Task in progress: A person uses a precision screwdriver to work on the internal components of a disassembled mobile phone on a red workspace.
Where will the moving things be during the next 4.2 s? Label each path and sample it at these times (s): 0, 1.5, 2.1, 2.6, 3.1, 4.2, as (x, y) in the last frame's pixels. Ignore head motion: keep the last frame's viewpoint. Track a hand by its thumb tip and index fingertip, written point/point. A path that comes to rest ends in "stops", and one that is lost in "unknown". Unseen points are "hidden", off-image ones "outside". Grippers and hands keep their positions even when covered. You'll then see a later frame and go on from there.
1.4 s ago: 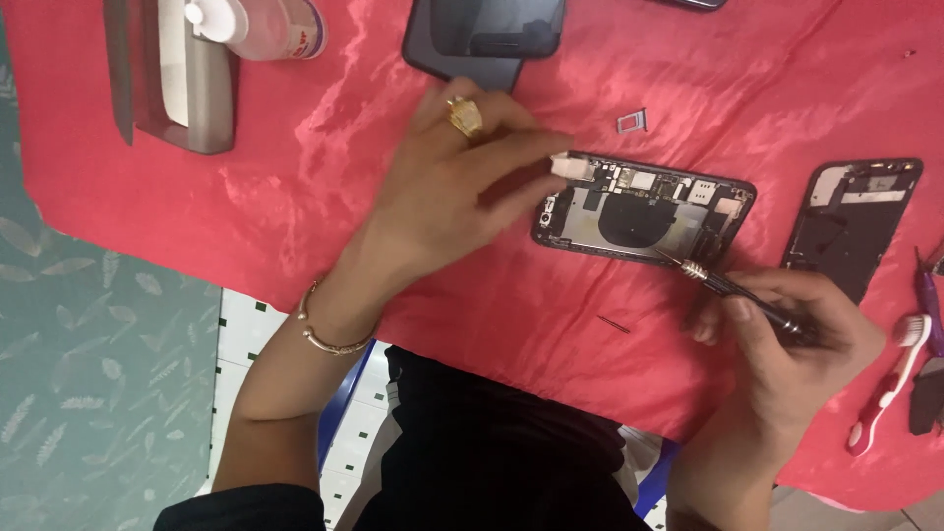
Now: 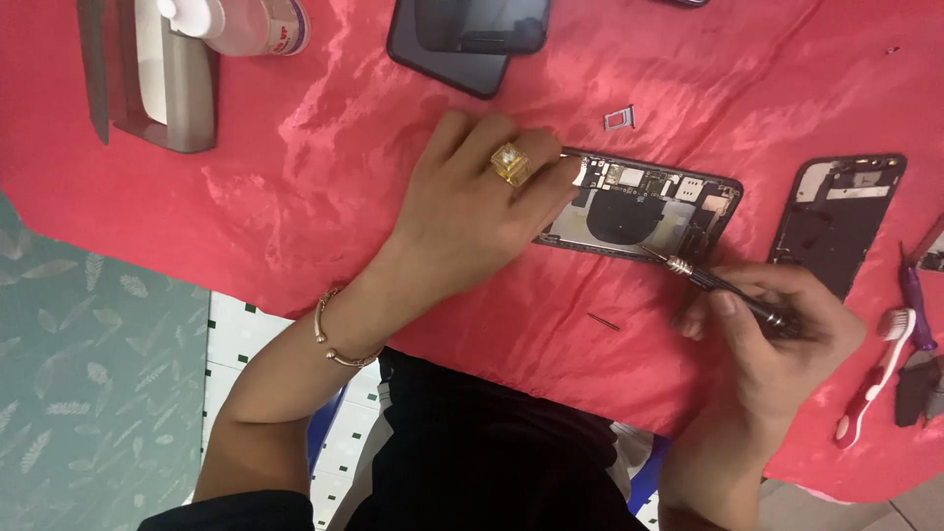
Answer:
black precision screwdriver: (723, 288) (631, 237) (608, 221) (600, 216) (575, 205) (577, 209)
small metal shield plate: (575, 170) (480, 158) stops
left hand: (571, 160)/(555, 170) (550, 277)/(554, 248) (559, 261)/(566, 207) (547, 250)/(556, 202) (545, 249)/(556, 227) (553, 280)/(557, 239)
right hand: (715, 288)/(724, 277) (617, 221)/(640, 213) (595, 204)/(610, 208) (594, 200)/(602, 204) (557, 195)/(582, 190) (563, 181)/(573, 188)

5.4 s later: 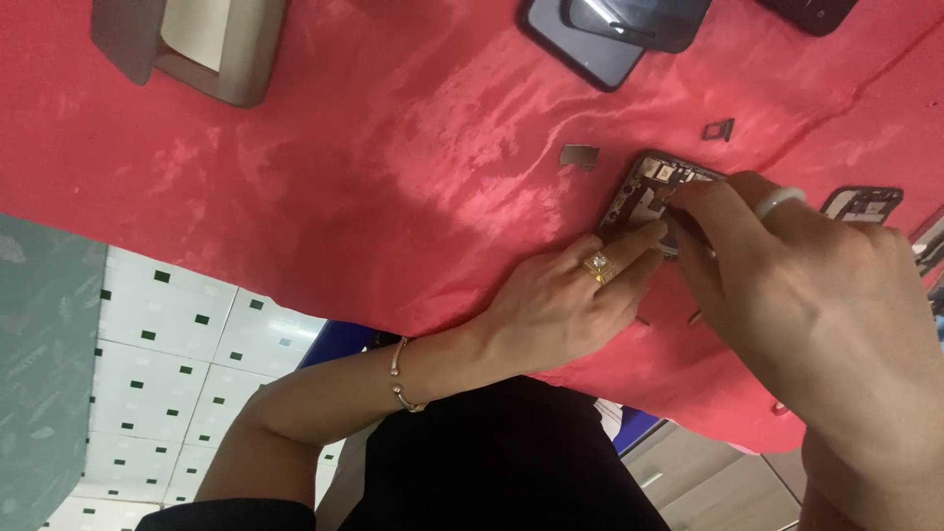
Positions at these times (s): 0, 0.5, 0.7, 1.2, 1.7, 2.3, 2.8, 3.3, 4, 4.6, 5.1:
black precision screwdriver: (696, 236) hidden hidden hidden hidden (790, 392) (771, 390) (762, 377) (791, 387) (874, 351) (864, 314)
small metal shield plate: (578, 155) (578, 155) (578, 155) (578, 155) (578, 155) (589, 173) (671, 192) (684, 186) (691, 182) (698, 179) (679, 171)
left hand: (640, 295)/(657, 251) (635, 284)/(657, 253) (636, 287)/(656, 251) (625, 277)/(653, 251) (645, 308)/(646, 272) (618, 207)/(619, 184) (695, 231)/(714, 205) (712, 229)/(729, 206) (718, 248)/(763, 224) (742, 241)/(770, 210) (737, 221)/(742, 195)
right hand: (668, 209)/(716, 206) (724, 184)/(693, 180) (744, 205)/(684, 170) (761, 232)/(698, 197) (769, 243)/(722, 217) (762, 375)/(786, 354) (747, 385)/(771, 364) (737, 375)/(757, 352) (771, 388)/(787, 369) (859, 346)/(883, 336) (856, 311)/(871, 308)

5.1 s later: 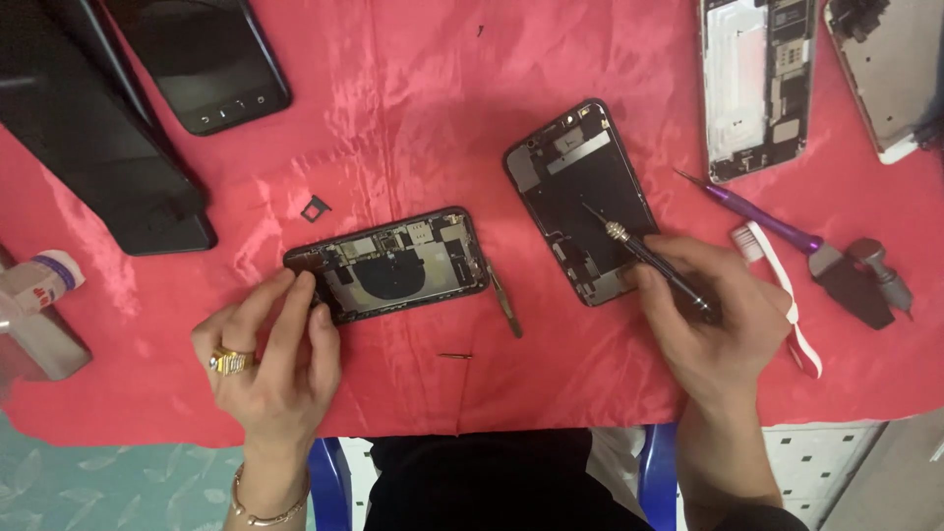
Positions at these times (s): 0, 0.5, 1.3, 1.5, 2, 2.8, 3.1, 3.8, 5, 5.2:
black precision screwdriver: (655, 261) (648, 278) (599, 422) (593, 428) (589, 443) (575, 461) (569, 455) (564, 445) (558, 451) (555, 439)
left hand: (314, 300)/(308, 276) (342, 328)/(343, 309) (459, 467)/(475, 436) (456, 475)/(472, 454) (455, 482)/(461, 463) (454, 495)/(456, 480) (457, 477)/(451, 466) (447, 475)/(444, 461) (446, 469)/(442, 461) (437, 471)/(435, 460)
right hand: (642, 263)/(662, 249) (638, 282)/(656, 264) (597, 440)/(604, 395) (590, 445)/(597, 401) (587, 454)/(597, 417) (567, 461)/(577, 441) (564, 445)/(572, 439) (556, 442)/(559, 432) (551, 451)/(554, 434) (547, 446)/(549, 420)

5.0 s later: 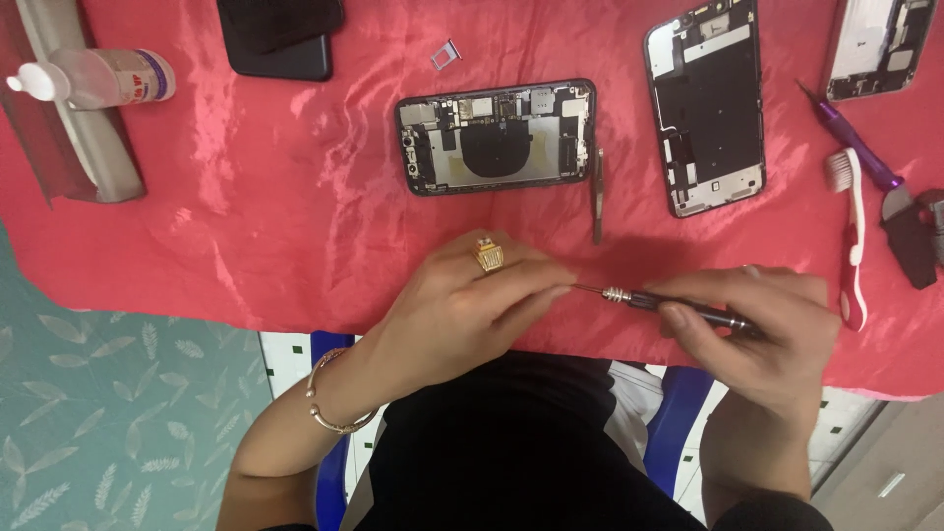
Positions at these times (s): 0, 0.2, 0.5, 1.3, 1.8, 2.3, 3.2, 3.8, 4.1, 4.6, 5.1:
black precision screwdriver: (664, 305) (657, 299) (637, 303) (582, 305) (547, 274) (523, 227) (438, 159) (422, 151) (419, 147) (411, 149) (409, 149)
left hand: (567, 290)/(571, 275) (557, 292)/(565, 273) (537, 296)/(540, 279) (480, 307)/(472, 301) (428, 277)/(418, 270) (395, 228)/(380, 208) (405, 218)/(367, 151) (384, 206)/(353, 144) (387, 207)/(357, 144) (378, 210)/(346, 143) (374, 210)/(343, 145)
right hand: (657, 304)/(661, 289) (645, 308)/(653, 279) (621, 319)/(633, 289) (581, 311)/(580, 297) (539, 285)/(541, 259) (506, 236)/(517, 214) (420, 158)/(430, 135) (406, 147)/(416, 126) (405, 141)/(415, 128) (400, 140)/(402, 123) (399, 144)/(401, 128)

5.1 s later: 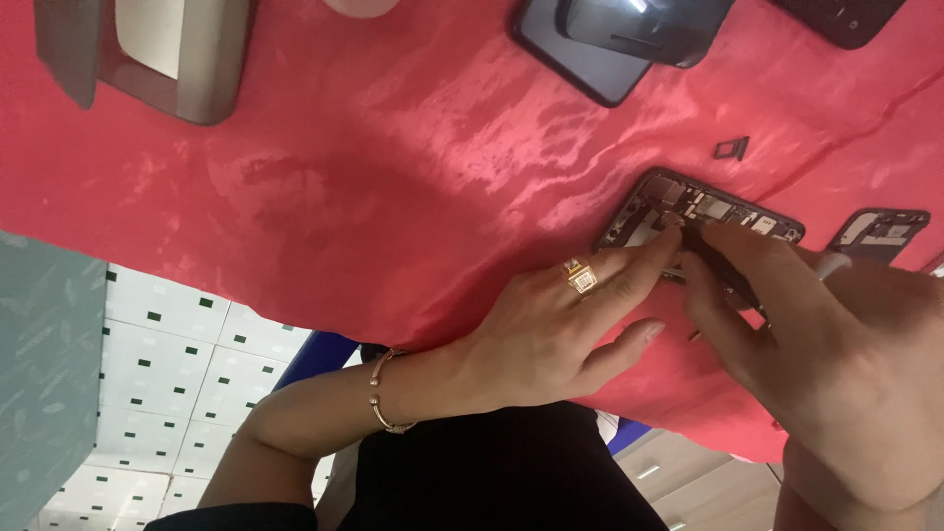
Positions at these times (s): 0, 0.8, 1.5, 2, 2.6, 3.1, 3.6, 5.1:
left hand: (657, 317)/(673, 238) (650, 319)/(665, 230) (657, 313)/(672, 241) (648, 301)/(669, 256) (639, 283)/(658, 257) (623, 239)/(636, 233) (636, 240)/(646, 232) (635, 239)/(646, 232)
right hand: (694, 244)/(714, 233) (696, 237)/(708, 231) (705, 249)/(704, 242) (718, 253)/(709, 251) (718, 252)/(710, 250) (722, 251)/(715, 250) (731, 260)/(726, 254) (726, 253)/(725, 248)

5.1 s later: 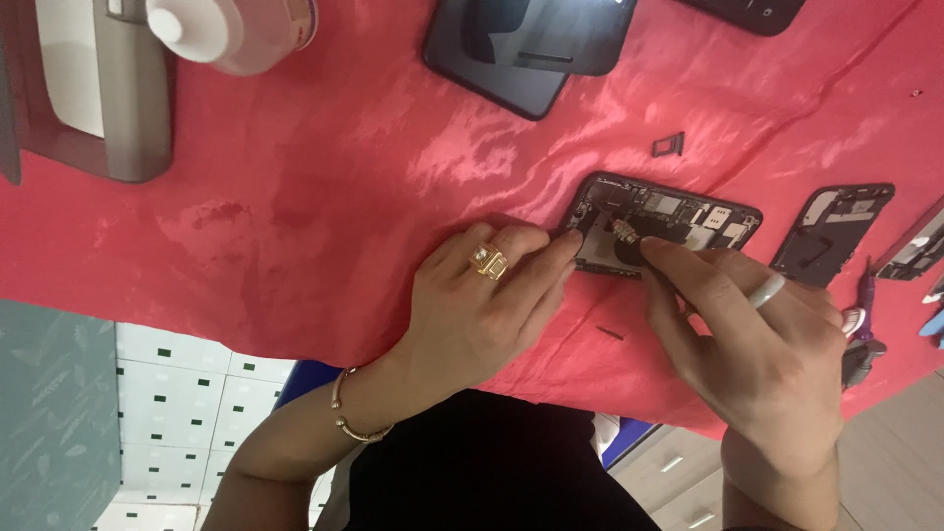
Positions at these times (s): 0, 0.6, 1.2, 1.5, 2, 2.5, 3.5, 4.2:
left hand: (566, 250)/(575, 243) (563, 253)/(574, 244) (564, 252)/(572, 242) (562, 252)/(573, 243) (561, 252)/(573, 244) (561, 249)/(581, 238) (514, 197)/(564, 187) (557, 186)/(559, 190)

